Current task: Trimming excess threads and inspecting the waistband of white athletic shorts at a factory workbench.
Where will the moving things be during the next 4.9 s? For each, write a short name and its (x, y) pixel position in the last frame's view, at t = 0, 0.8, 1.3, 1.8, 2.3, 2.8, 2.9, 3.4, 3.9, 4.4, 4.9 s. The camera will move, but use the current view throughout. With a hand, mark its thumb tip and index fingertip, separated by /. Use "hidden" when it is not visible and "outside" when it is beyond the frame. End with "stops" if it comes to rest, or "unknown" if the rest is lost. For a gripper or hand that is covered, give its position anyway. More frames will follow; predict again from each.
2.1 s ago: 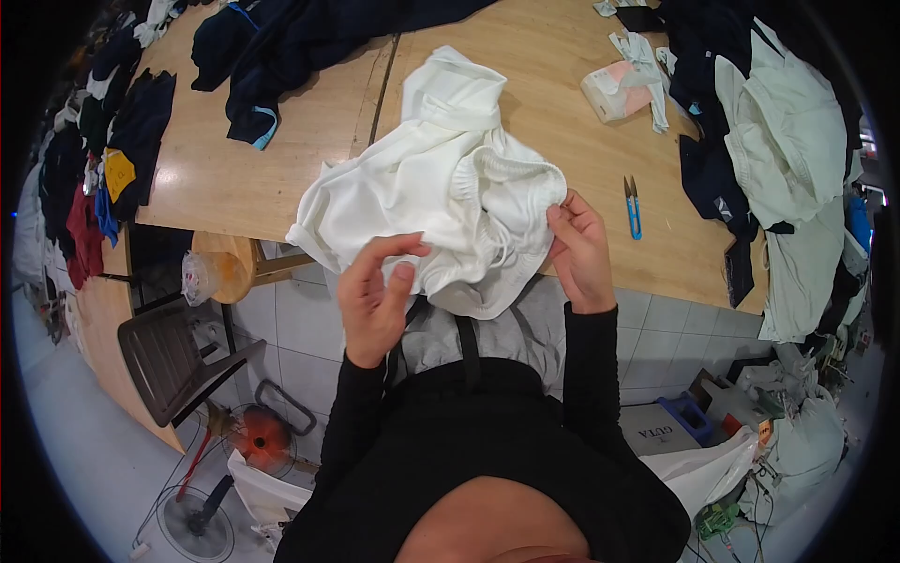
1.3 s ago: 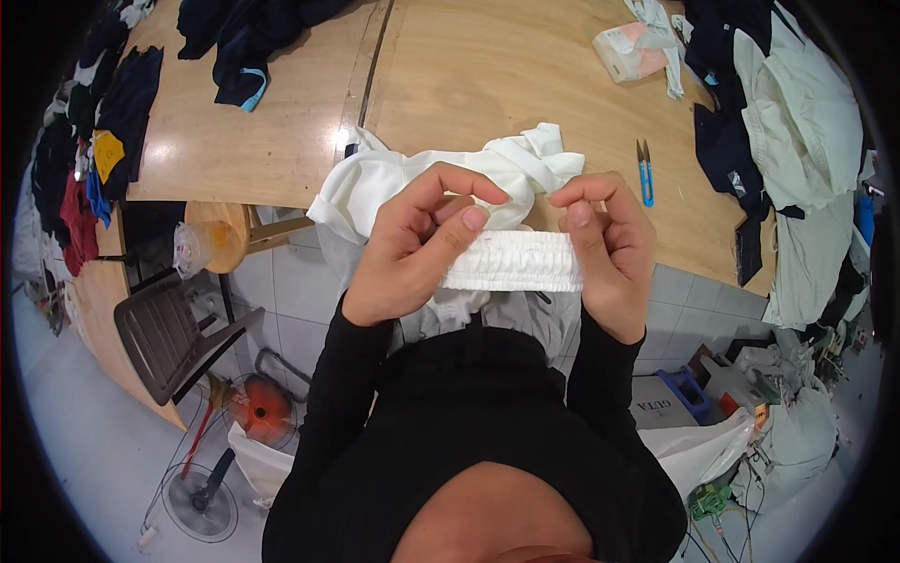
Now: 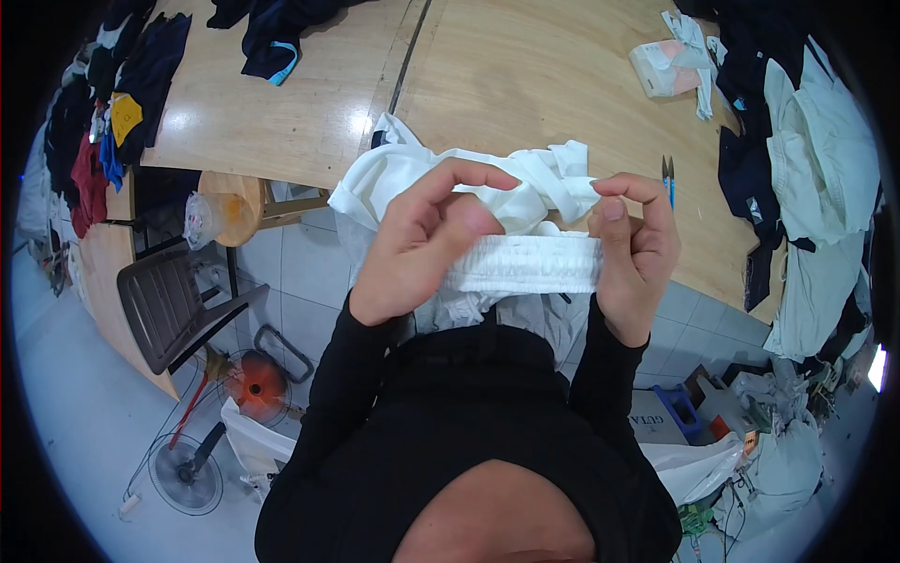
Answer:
white athletic shorts: (506, 225) (496, 212) (498, 217) (500, 210) (497, 208) (495, 209) (494, 208) (493, 204) (498, 205) stops
blue thread snips: (669, 183) (669, 183) (669, 183) (669, 183) (669, 183) (669, 183) (669, 183) (662, 184) (569, 248) (566, 247) (640, 147)
left hand: (479, 212)/(507, 184) (502, 256)/(507, 175) (507, 264)/(513, 178) (492, 246)/(490, 164) (497, 245)/(496, 169) (495, 244)/(493, 169) (493, 244)/(489, 169) (494, 237)/(491, 165) (492, 244)/(489, 163) (497, 248)/(499, 170) (484, 251)/(486, 173)
right hand: (605, 195)/(600, 183) (541, 247)/(551, 241) (545, 254)/(558, 251) (548, 241)/(569, 238) (560, 242)/(575, 236) (613, 198)/(625, 205) (654, 178)/(664, 181) (666, 189)/(671, 182) (533, 256)/(554, 235) (527, 254)/(551, 239) (627, 159)/(644, 141)

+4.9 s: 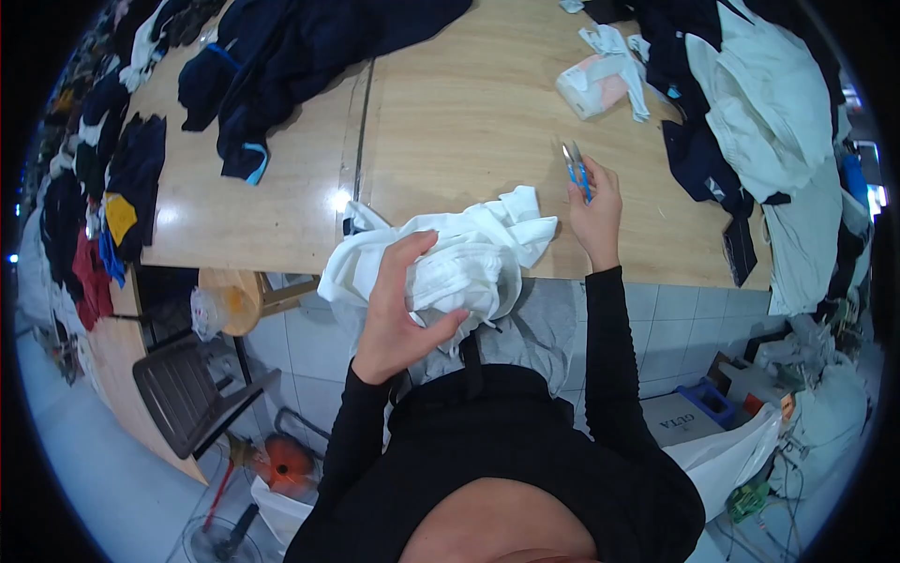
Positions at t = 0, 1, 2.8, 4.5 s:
white athletic shorts: (457, 262) (535, 249) (716, 369) outside
blue thread snips: (577, 170) (574, 148) stops
left hand: (451, 304)/(434, 238) (497, 290)/(498, 249) (608, 285)/(626, 260) (598, 281)/(621, 257)
right hand: (572, 184)/(583, 161) (596, 232)/(569, 212) (751, 381)/(763, 384) (763, 453)/(762, 455)

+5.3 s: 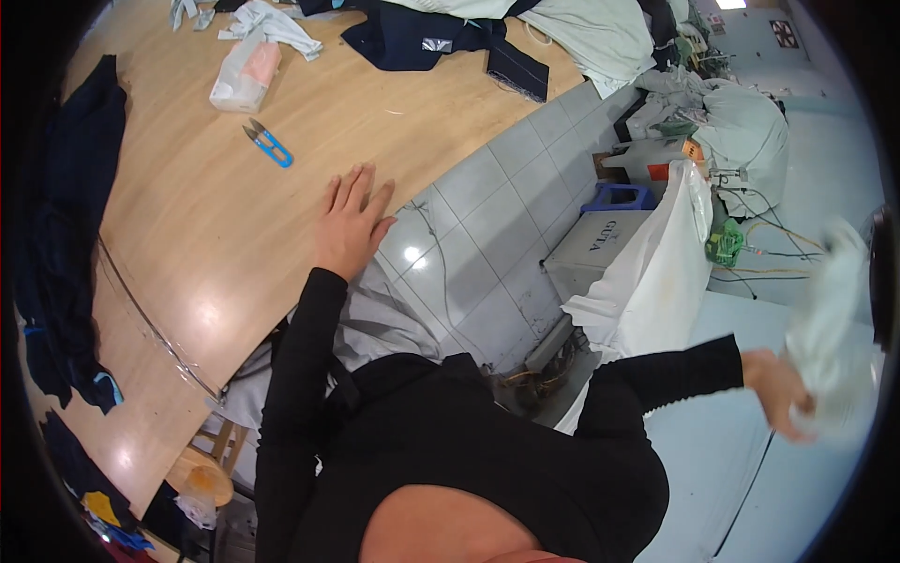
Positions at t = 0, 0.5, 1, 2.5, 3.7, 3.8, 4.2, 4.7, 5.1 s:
white athletic shorts: (832, 335) (680, 155) (557, 210) (276, 339) (282, 302) (278, 307) (289, 303) (254, 342) (250, 349)
left hand: (392, 219)/(391, 184) (390, 222)/(388, 187) (389, 223)/(382, 190) (240, 378)/(233, 372) (223, 339)/(193, 333) (211, 343)/(187, 344) (218, 344)/(219, 329) (177, 411)/(194, 418) (181, 421)/(201, 424)
right hand: (817, 405)/(815, 435) (603, 170)/(607, 176) (593, 203)/(594, 195) (327, 206)/(336, 228) (365, 148)/(351, 142) (357, 163)/(341, 149) (345, 173)/(328, 159) (365, 137)/(358, 130) (377, 129)/(374, 121)

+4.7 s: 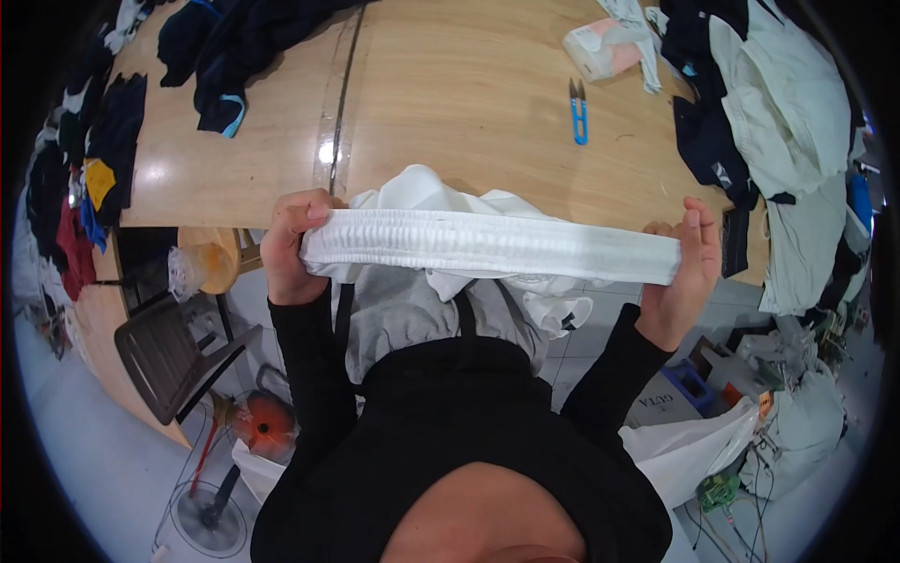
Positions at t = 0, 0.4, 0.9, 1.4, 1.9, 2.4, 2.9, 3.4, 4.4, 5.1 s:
white athletic shorts: (485, 242) (471, 242) (473, 242) (481, 241) (505, 239) (498, 234) (491, 236) (493, 233) (499, 247) (500, 232)
blue thread snips: (578, 111) (578, 111) (578, 111) (578, 111) (578, 111) (578, 111) (578, 111) (578, 111) (573, 119) (531, 278)
left hand: (308, 202)/(315, 224) (313, 217)/(326, 239) (316, 220)/(324, 241) (366, 227)/(360, 245) (491, 250)/(484, 229) (482, 280)/(478, 265) (479, 281)/(475, 267) (489, 282)/(478, 261) (473, 274)/(473, 249) (479, 265)/(474, 248)
right hand: (695, 212)/(687, 198) (697, 212)/(690, 201) (695, 211)/(689, 199) (683, 204)/(677, 193) (642, 220)/(649, 212) (496, 266)/(510, 251) (522, 252)/(531, 247) (486, 261)/(500, 256) (569, 134)/(575, 116) (493, 285)/(521, 251)

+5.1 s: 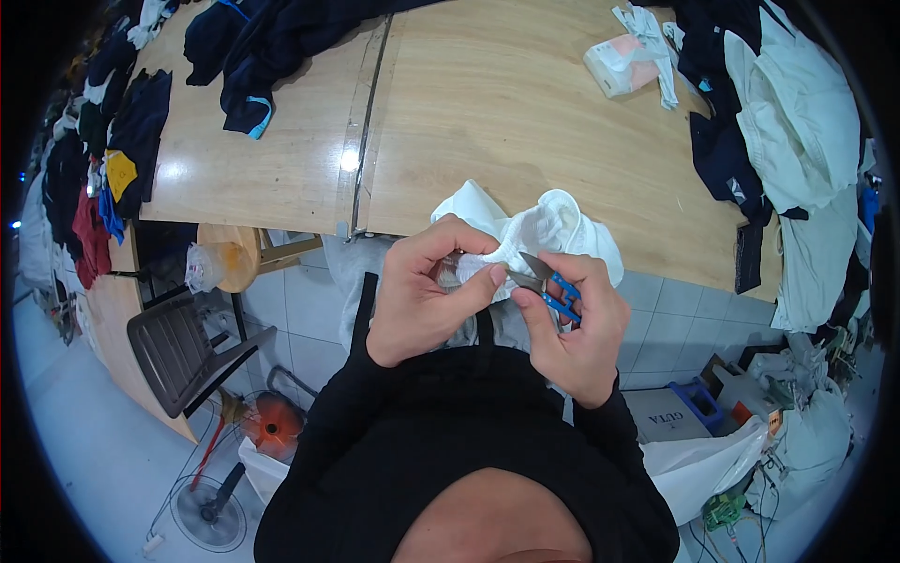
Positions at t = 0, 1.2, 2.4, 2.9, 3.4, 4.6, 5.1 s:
white athletic shorts: (523, 242) (520, 238) (485, 233) (480, 238) (496, 228) (505, 207) (497, 213)
blue thread snips: (551, 287) (546, 291) (643, 172) stops
left hand: (502, 273)/(498, 256) (496, 281)/(491, 261) (392, 254)/(389, 239) (372, 220)/(404, 192) (290, 211)/(294, 182) (517, 254)/(524, 243) (500, 261)/(500, 272)
right hand: (514, 292)/(542, 260) (517, 290)/(541, 273) (567, 241)/(591, 238) (564, 257)/(567, 244) (692, 259)/(698, 217) (635, 226)/(626, 196) (642, 188)/(657, 178)

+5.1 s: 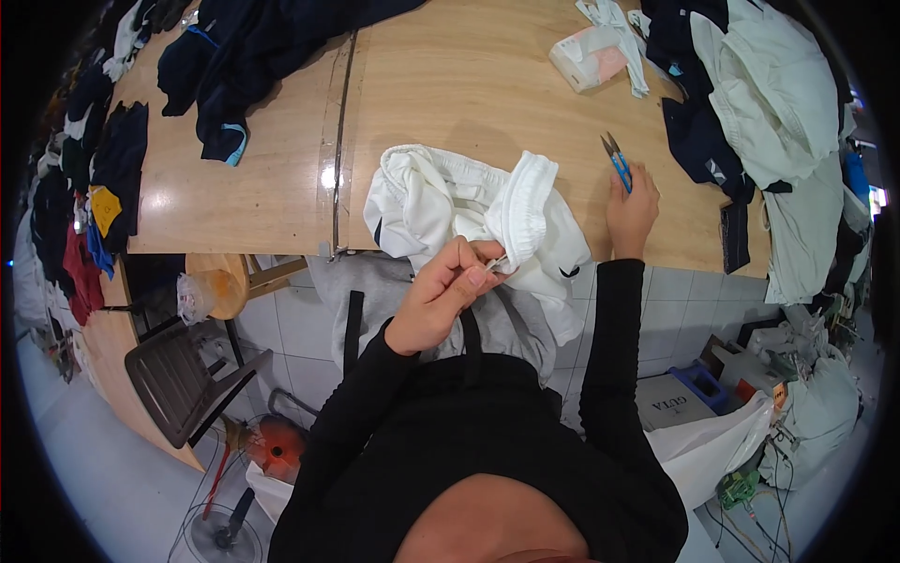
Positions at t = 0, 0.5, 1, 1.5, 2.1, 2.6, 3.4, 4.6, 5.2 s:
blue thread snips: (617, 163) (625, 195) (593, 192) (571, 240) (567, 243) (572, 248) (554, 262) (550, 269) (551, 270)
left hand: (479, 266)/(481, 277) (493, 267)/(498, 278) (502, 262)/(495, 271) (518, 283)/(509, 279) (509, 276)/(501, 275) (495, 256)/(493, 261) (515, 274)/(510, 277) stops
right hand: (620, 178)/(634, 166) (632, 200)/(621, 190) (593, 213)/(589, 205) (522, 236)/(537, 239) (527, 234)/(532, 237) (531, 235)/(534, 236) (541, 277)/(569, 255) stops

